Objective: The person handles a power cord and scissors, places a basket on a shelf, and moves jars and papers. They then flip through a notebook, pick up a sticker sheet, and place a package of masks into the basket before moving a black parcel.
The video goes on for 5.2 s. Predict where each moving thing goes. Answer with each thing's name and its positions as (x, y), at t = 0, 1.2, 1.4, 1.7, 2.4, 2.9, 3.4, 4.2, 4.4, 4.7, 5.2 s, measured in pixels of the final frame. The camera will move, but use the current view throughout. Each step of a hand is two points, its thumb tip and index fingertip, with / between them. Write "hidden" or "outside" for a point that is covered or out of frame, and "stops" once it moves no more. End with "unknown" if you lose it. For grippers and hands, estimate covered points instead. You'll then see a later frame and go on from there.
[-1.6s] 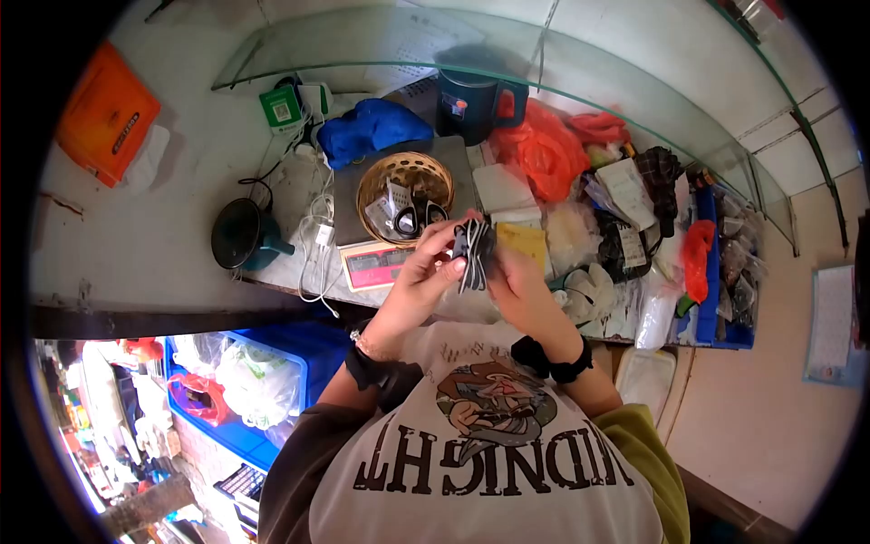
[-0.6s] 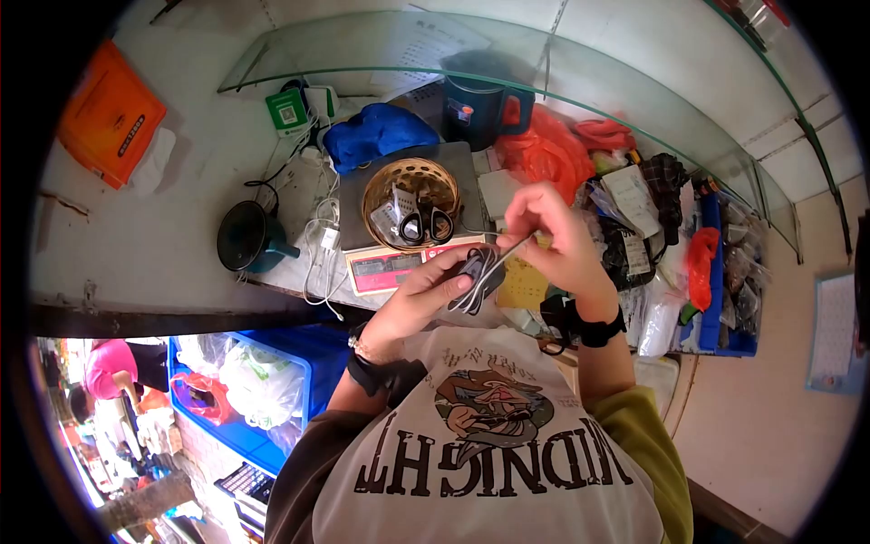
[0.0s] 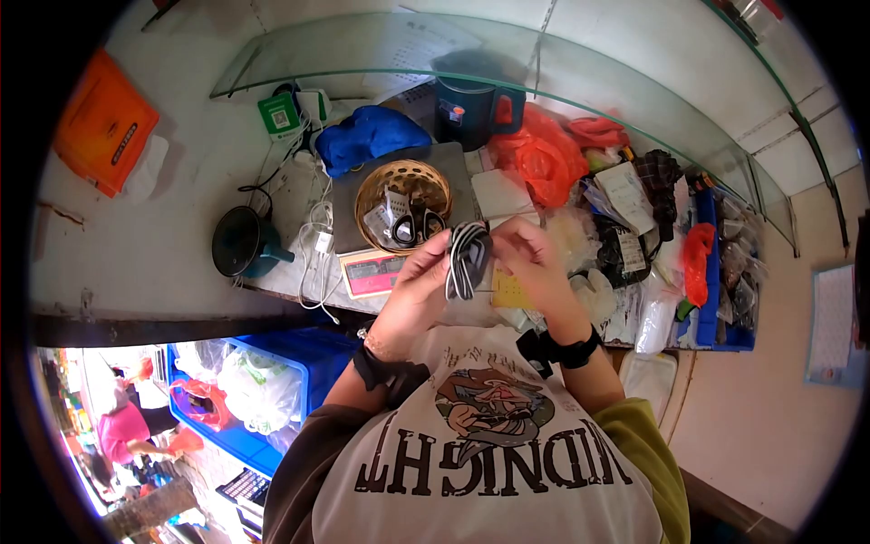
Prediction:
black power adapter with wrapped cord: (468, 258) (386, 211) (361, 212) (411, 241) (456, 289) (432, 242) (414, 241) (436, 246) (448, 191) (419, 166) (446, 164)
black-handled scissors: (416, 226) (416, 226) (416, 226) (416, 226) (416, 226) (416, 226) (416, 226) (416, 226) (416, 226) (419, 226) (384, 176)
left hand: (455, 258)/(473, 225) (380, 213)/(382, 188) (370, 216)/(337, 191) (417, 249)/(398, 208) (442, 293)/(462, 256) (427, 248)/(424, 211) (410, 239)/(399, 220) (427, 265)/(420, 232) (392, 243)/(379, 215) (405, 253)/(403, 203) (363, 183)/(359, 176)
right hand: (490, 245)/(492, 243) (441, 281)/(431, 264) (445, 307)/(429, 297) (476, 279)/(466, 260) (469, 254)/(474, 253) (463, 262)/(458, 237) (469, 302)/(450, 286) (433, 253)/(434, 223) (434, 199)/(445, 171) (410, 185)/(414, 145) (423, 167)/(439, 154)

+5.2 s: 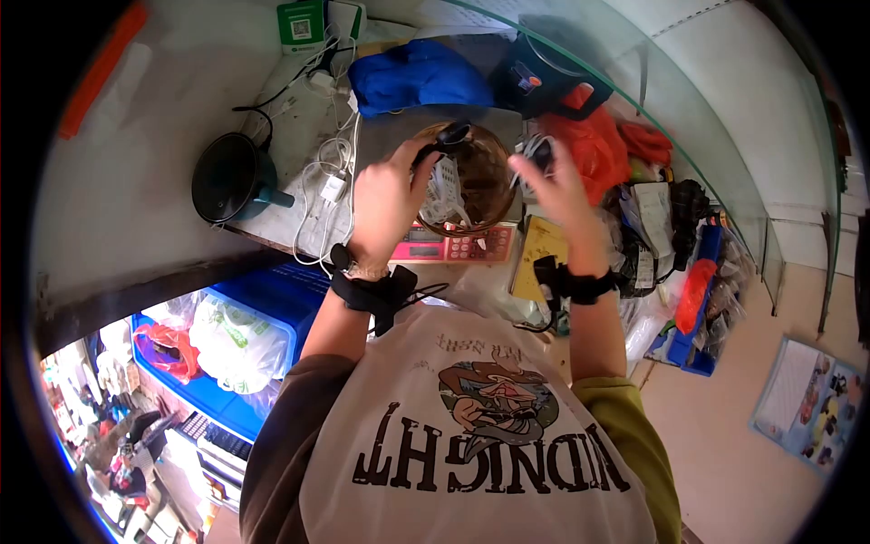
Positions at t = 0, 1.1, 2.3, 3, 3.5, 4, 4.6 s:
black power adapter with wrapped cord: (537, 159) (474, 196) hidden hidden hidden hidden hidden
black-handled scissors: (446, 140) (455, 139) (482, 210) stops
left hand: (434, 154)/(428, 142) (440, 157)/(434, 141) (468, 239)/(479, 204) (376, 259)/(362, 251) (407, 269)/(395, 254) (537, 450)/(551, 449) (581, 411)/(588, 406)
right hand: (512, 156)/(527, 140) (486, 187)/(477, 181) (623, 312)/(627, 300) (620, 346)/(624, 338) (594, 321)/(602, 308) (572, 321)/(577, 306) (618, 254)/(617, 250)

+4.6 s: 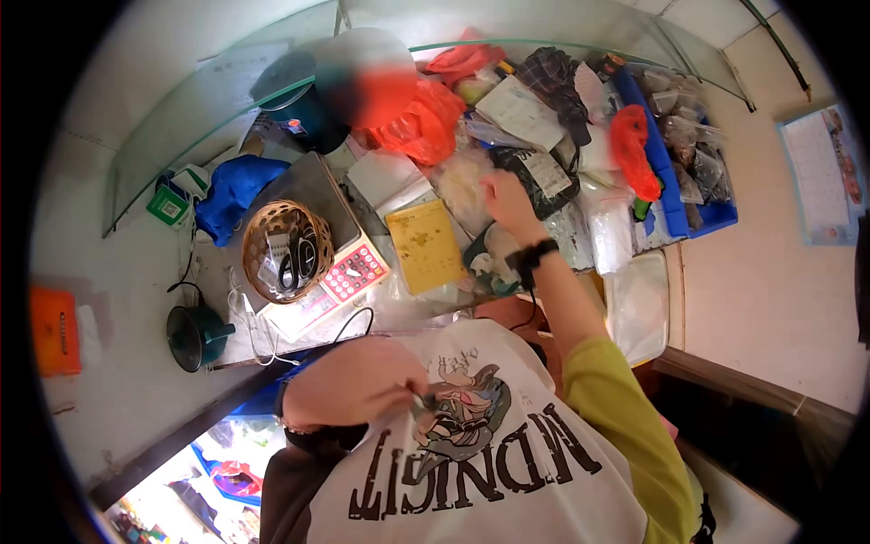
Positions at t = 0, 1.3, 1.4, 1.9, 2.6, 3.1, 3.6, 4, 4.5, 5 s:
red-and-white sticker sheet with blue back: hidden (380, 258) (362, 271) (262, 267) (259, 248) (249, 251) (240, 255) (236, 246) stops
left hand: (407, 400)/(412, 392) (341, 255)/(329, 243) (330, 261)/(323, 251) (228, 277)/(220, 265) (242, 254)/(250, 244) (252, 271)/(245, 259) (235, 282)/(228, 279) (271, 270)/(267, 261) (271, 273)/(267, 262) (275, 276)/(271, 256)
right hand: (487, 184)/(485, 180) (482, 235)/(475, 245) (513, 248)/(527, 234) (506, 233)/(512, 213) (276, 239)/(258, 231) (257, 221)/(246, 226) (241, 223)/(234, 227) (242, 213)/(233, 217) (249, 213)/(237, 218) (246, 221)/(236, 224)

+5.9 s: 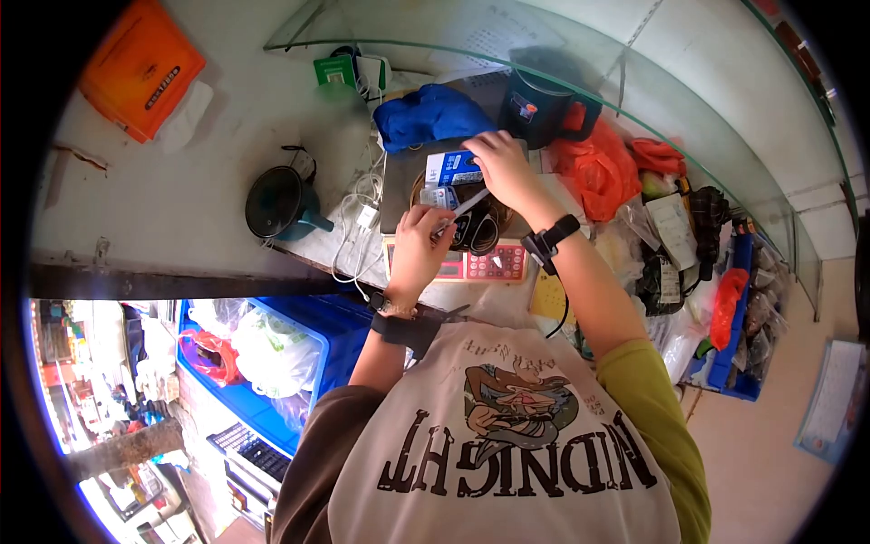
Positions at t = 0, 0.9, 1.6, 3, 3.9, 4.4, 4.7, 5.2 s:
red-and-white sticker sheet with blue back: (454, 169) (464, 186) stops
large red plastic bag: (595, 169) (595, 169) (595, 169) (595, 169) (595, 169) (595, 169) (581, 158) (602, 172)
yellow notebook: (549, 295) (549, 295) (549, 295) (549, 295) (566, 271) (563, 292) stops
left hand: (450, 224)/(448, 212) (412, 217)/(402, 195) (544, 303)/(559, 277) (566, 318)/(570, 292) (554, 278)/(546, 248) (626, 226)/(643, 209) (597, 195)/(595, 192) (638, 218)/(631, 198)
right hand: (481, 157)/(466, 143) (616, 292)/(612, 277) (651, 278)/(670, 266) (621, 265)/(634, 241) (560, 285)/(572, 268) (681, 257)/(689, 246) (677, 263)/(687, 248) (697, 251)/(717, 248)

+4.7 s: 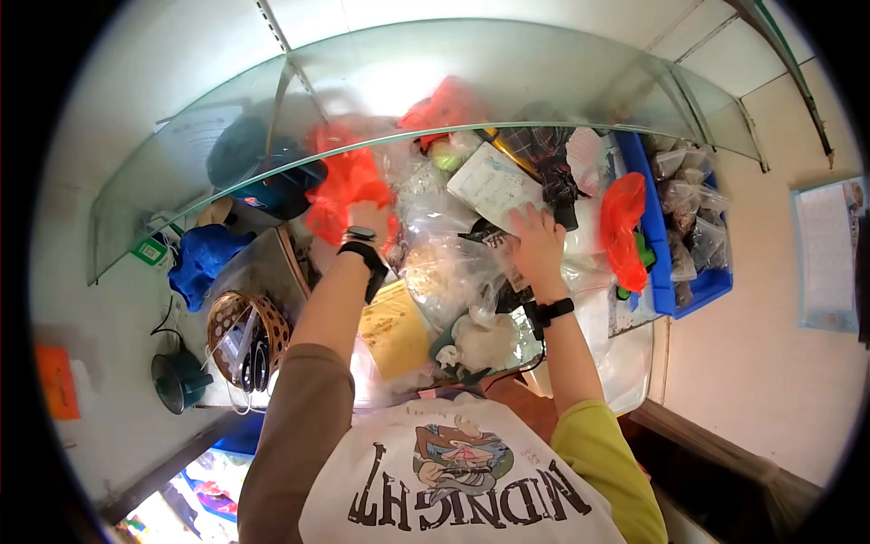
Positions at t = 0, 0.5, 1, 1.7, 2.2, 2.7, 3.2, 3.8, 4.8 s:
round wicker basket: (247, 340) (247, 340) (247, 340) (247, 340) (247, 340) (247, 340) (255, 328) (223, 361) (682, 520)
large red plastic bag: (347, 188) (365, 194) (371, 202) stops
small red plastic bag: (623, 231) (623, 231) (651, 232) (629, 176) stops
dark plaid folded umbrella: (548, 163) (537, 158) (510, 150) stops
white paper booklet: (495, 186) (488, 182) (521, 209) stops
white pack of plastic bags: (593, 316) (593, 316) (593, 316) (618, 215) (583, 326) (584, 320) stops
left hand: (385, 213)/(386, 208) (431, 216)/(416, 195) (490, 239)/(484, 204) (445, 308)/(445, 271) (300, 411)/(306, 408) (249, 408)/(249, 403) (239, 361)/(232, 347) (181, 391)/(192, 361) outside
right hand: (512, 235)/(515, 210) (522, 214)/(555, 190) (655, 253)/(665, 256) (629, 232)/(633, 221) (595, 303)/(597, 299) (427, 392)/(426, 361) (284, 323)/(292, 308) (269, 380)/(270, 341) outside/(771, 504)

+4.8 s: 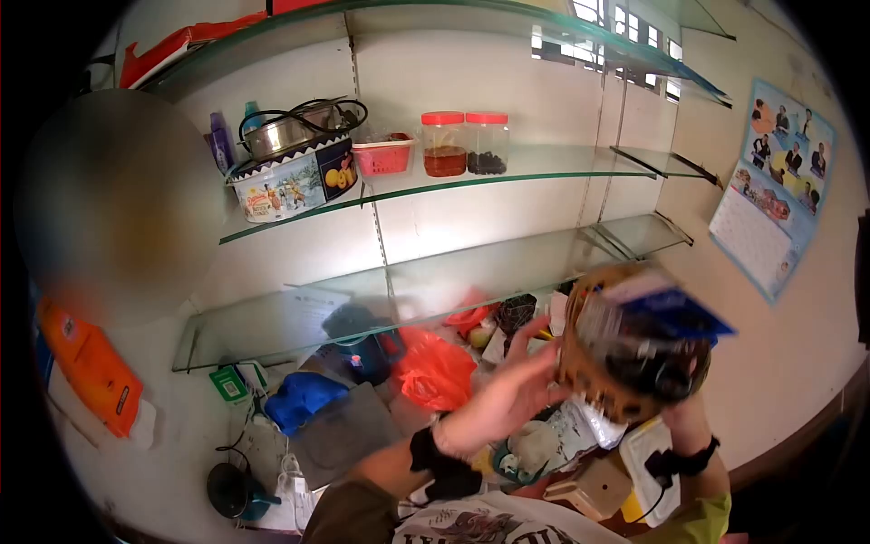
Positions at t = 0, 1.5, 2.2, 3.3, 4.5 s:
round wicker basket: (632, 343) (519, 140) hidden (522, 141) (514, 139)
left hand: (546, 344)/(556, 315) (456, 318)/(455, 298) (413, 369)/(417, 351) (408, 479)/(408, 474) (482, 160)/(442, 117)
right hand: (674, 381)/(682, 309) (528, 138)/(540, 140) (564, 229)/(553, 217) (461, 468)/(465, 454) (520, 146)/(530, 121)

